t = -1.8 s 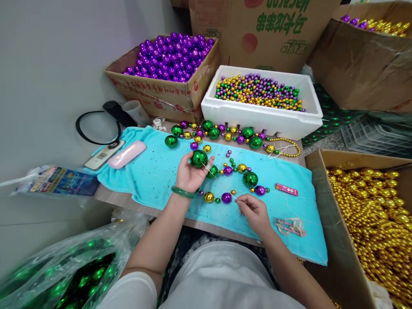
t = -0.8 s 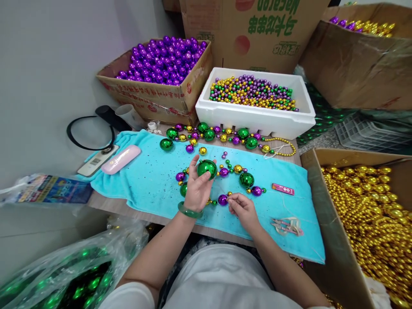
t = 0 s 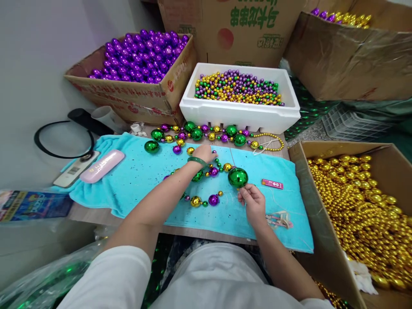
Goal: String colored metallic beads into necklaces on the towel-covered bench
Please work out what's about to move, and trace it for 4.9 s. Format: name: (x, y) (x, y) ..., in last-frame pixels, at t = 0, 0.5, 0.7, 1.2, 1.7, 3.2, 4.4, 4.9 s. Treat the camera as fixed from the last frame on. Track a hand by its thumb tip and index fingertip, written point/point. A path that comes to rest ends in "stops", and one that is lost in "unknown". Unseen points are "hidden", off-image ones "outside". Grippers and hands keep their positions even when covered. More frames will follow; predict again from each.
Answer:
large green bead: (238, 178) (230, 182) (226, 183) (225, 185) (220, 186) (202, 194) stops
medium gold bead: (191, 151) (191, 151) (191, 151) (191, 151) (191, 151) (191, 151) (196, 157) (199, 160)
small purple bead: (206, 152) (204, 149) (200, 151) (200, 153) (222, 180) (216, 188) stops
long threaded beading needle: (236, 170) (222, 173) (219, 174) (219, 175) (217, 169) (267, 169) (220, 183) (221, 183)
left hand: (217, 156)/(213, 157) (203, 149)/(205, 144) (200, 152)/(200, 146) (203, 158)/(197, 145) (220, 158)/(219, 161) (187, 167)/(187, 160) (192, 152)/(192, 151) (199, 158)/(190, 148)
right hand: (241, 188)/(242, 192) (237, 192)/(237, 197) (234, 194)/(234, 198) (232, 194)/(233, 198) (230, 190)/(230, 184) (269, 180)/(269, 175) (234, 195)/(232, 197) (233, 194)/(231, 197)

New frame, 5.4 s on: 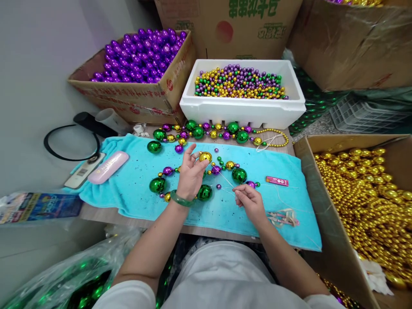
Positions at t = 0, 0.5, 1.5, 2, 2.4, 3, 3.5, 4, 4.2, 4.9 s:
medium gold bead: (205, 159) (243, 177) (240, 177) (239, 178) (239, 174) (234, 181) (232, 184) (233, 183) (233, 185) (247, 179)
medium purple bead: (179, 149) (179, 149) (179, 149) (179, 149) (179, 149) (189, 151) (198, 154) (204, 160) (213, 168) (235, 163)
small green bead: (219, 159) (219, 158) (213, 144) (216, 151) (233, 166) (226, 174) (223, 176) (224, 176) (225, 177) hidden
small gold bead: hidden hidden hidden hidden hidden (213, 165) (213, 165) (213, 165) (213, 162) (212, 155)
long threaded beading needle: (225, 179) (238, 166) (233, 167) (232, 168) (230, 162) (225, 172) (223, 176) (224, 176) (225, 178) (239, 169)
left hand: (208, 162)/(199, 145) (218, 157)/(221, 157) (211, 143)/(215, 141) (216, 152)/(216, 145) (215, 164)/(215, 157) (189, 146)/(191, 145) (193, 148)/(194, 148) (205, 161)/(200, 151) (214, 168)/(211, 158) (216, 166)/(216, 164)
right hand: (235, 191)/(234, 193) (247, 184)/(246, 185) (246, 185)/(245, 187) (243, 185)/(243, 187) (241, 180)/(243, 181) (239, 187)/(240, 189) (237, 189)/(239, 192) (237, 189)/(239, 191) (237, 190)/(239, 193) (251, 185)/(252, 186)

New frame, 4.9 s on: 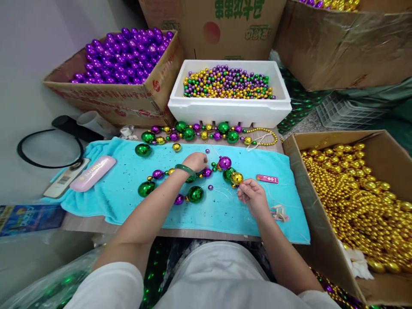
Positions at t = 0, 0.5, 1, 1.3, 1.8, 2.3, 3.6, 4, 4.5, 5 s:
medium gold bead: (237, 179) (233, 180) (230, 182) (230, 182) (230, 183) (224, 184) hidden (206, 204) (206, 204) (186, 201)
medium purple bead: (225, 163) (219, 166) (216, 168) (216, 168) (215, 168) (215, 170) (219, 192) (203, 200) stops
small gold bead: (202, 156) (201, 151) (200, 151) (200, 153) (198, 153) (210, 161) (226, 188) (216, 201) stops
long threaded beading needle: (229, 169) (223, 171) (221, 172) (221, 172) (220, 172) (218, 173) (244, 162) (273, 155) (242, 168) (252, 164)
left hand: (207, 166)/(207, 164) (200, 151)/(203, 149) (198, 152)/(199, 148) (198, 155)/(198, 149) (198, 154)/(196, 148) (210, 155)/(208, 155) (235, 199)/(232, 193) (194, 199)/(193, 198) (199, 202)/(198, 187) (192, 200)/(191, 192)
right hand: (240, 184)/(242, 186) (236, 186)/(238, 188) (234, 187)/(236, 189) (234, 187)/(236, 190) (234, 187)/(236, 190) (227, 191)/(231, 189) (237, 173)/(238, 175) (271, 174)/(271, 177) (244, 185)/(246, 188) (257, 183)/(258, 187)

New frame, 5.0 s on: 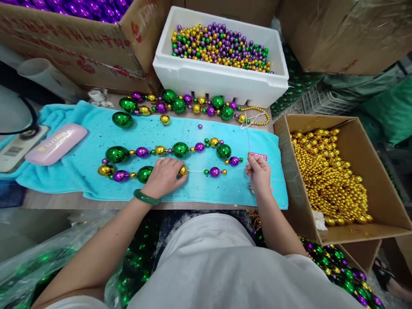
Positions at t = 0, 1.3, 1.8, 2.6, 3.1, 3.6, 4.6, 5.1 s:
large green bead: (122, 119) (121, 111) (146, 122) (176, 137) (190, 146) (218, 160) (228, 155) (224, 157)
long threaded beading needle: (248, 139) (251, 134) (211, 159) (209, 163) (212, 162) (216, 155) (225, 147) (220, 149)
left hand: (185, 174)/(184, 167) (138, 111)/(140, 109) (141, 115)/(145, 119) (171, 135)/(174, 124) (195, 152)/(182, 128) (224, 170)/(221, 150) (203, 122)/(207, 120) (201, 124)/(201, 121)
right hand: (251, 157)/(252, 161) (253, 152)/(253, 153) (219, 167)/(218, 168) (221, 173)/(220, 176) (223, 170)/(221, 174) (226, 167)/(228, 171) (237, 162)/(236, 165) (234, 163)/(233, 167)

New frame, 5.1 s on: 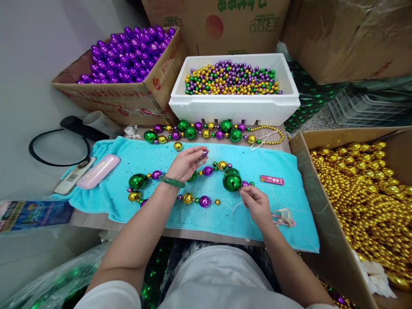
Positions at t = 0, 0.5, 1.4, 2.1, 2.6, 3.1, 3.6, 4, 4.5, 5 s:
large green bead: (232, 182) (229, 184) (231, 187) (233, 183) (231, 184) (233, 186) (231, 189) (228, 188) (245, 182) (237, 186)
medium gold bead: (178, 146) (178, 146) (187, 145) (196, 158) (203, 164) (206, 169) (210, 176) (212, 170) (232, 162) (221, 169)
small purple bead: (205, 154) (213, 165) (221, 179) (220, 174) (219, 175) (221, 178) (219, 182) (218, 178) (223, 177) (228, 176)
small green bead: (215, 164) (215, 164) (215, 164) (215, 164) (215, 164) (215, 164) (215, 164) (213, 161) (210, 156) (207, 151)
long threaded beading needle: (226, 175) (222, 175) (225, 182) (225, 177) (224, 179) (225, 180) (223, 184) (222, 182) (238, 171) (228, 176)
left hand: (205, 153)/(205, 149) (222, 169)/(219, 154) (190, 143)/(186, 142) (201, 165)/(197, 151) (209, 173)/(208, 157) (211, 176)/(211, 161) (213, 183)/(217, 167) (216, 179)/(220, 164) (215, 162)/(218, 162) (207, 150)/(208, 147)
right hand: (241, 191)/(240, 194) (234, 192)/(237, 195) (239, 192)/(238, 196) (242, 190)/(242, 193) (241, 191)/(241, 194) (242, 191)/(243, 194) (239, 193)/(239, 194) (235, 196)/(237, 197) (249, 190)/(250, 192) (245, 195)/(246, 197)

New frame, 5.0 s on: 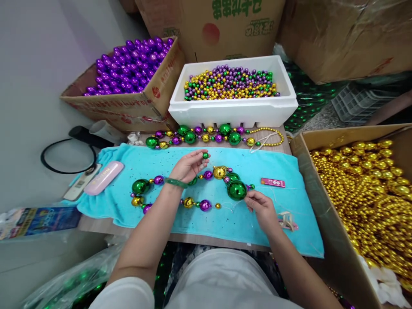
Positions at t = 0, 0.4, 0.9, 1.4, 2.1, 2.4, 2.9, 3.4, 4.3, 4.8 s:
large green bead: (236, 190) (235, 189) (235, 189) (234, 188) (223, 193) (227, 202) (225, 203) (222, 205) (197, 198) (189, 204)
medium gold bead: (220, 173) (217, 171) (217, 172) (216, 172) (222, 186) (228, 192) (237, 196) (248, 201) (217, 202) hidden
small purple bead: (227, 179) (225, 178) (224, 179) (223, 178) hidden hidden hidden (239, 196) (208, 201) hidden
small green bead: (205, 155) (202, 159) (202, 158) (202, 159) (220, 180) (225, 183) (239, 189) (263, 200) (227, 203) hidden
long threaded beading needle: (227, 179) (224, 179) (223, 179) (222, 179) (212, 176) (215, 168) (205, 151) (343, 107) (367, 137) hidden
unfinished strand of metallic beads: (190, 189) (190, 189) (190, 189) (190, 189) (190, 189) (190, 189) (185, 193) (185, 196) (176, 189) (177, 191)
left hand: (205, 154)/(207, 151) (200, 158)/(202, 154) (200, 159)/(202, 153) (201, 160)/(201, 154) (210, 161)/(209, 162) (207, 146)/(205, 146) (236, 207)/(235, 191) (194, 215)/(196, 204) (168, 208)/(171, 199) (222, 212)/(220, 212)
right hand: (244, 198)/(246, 200) (241, 198)/(242, 199) (241, 198)/(242, 199) (241, 198)/(242, 199) (234, 197)/(234, 191) (221, 187)/(221, 185) (217, 182)/(223, 182) (307, 193)/(311, 193) (338, 201)/(341, 202) unknown

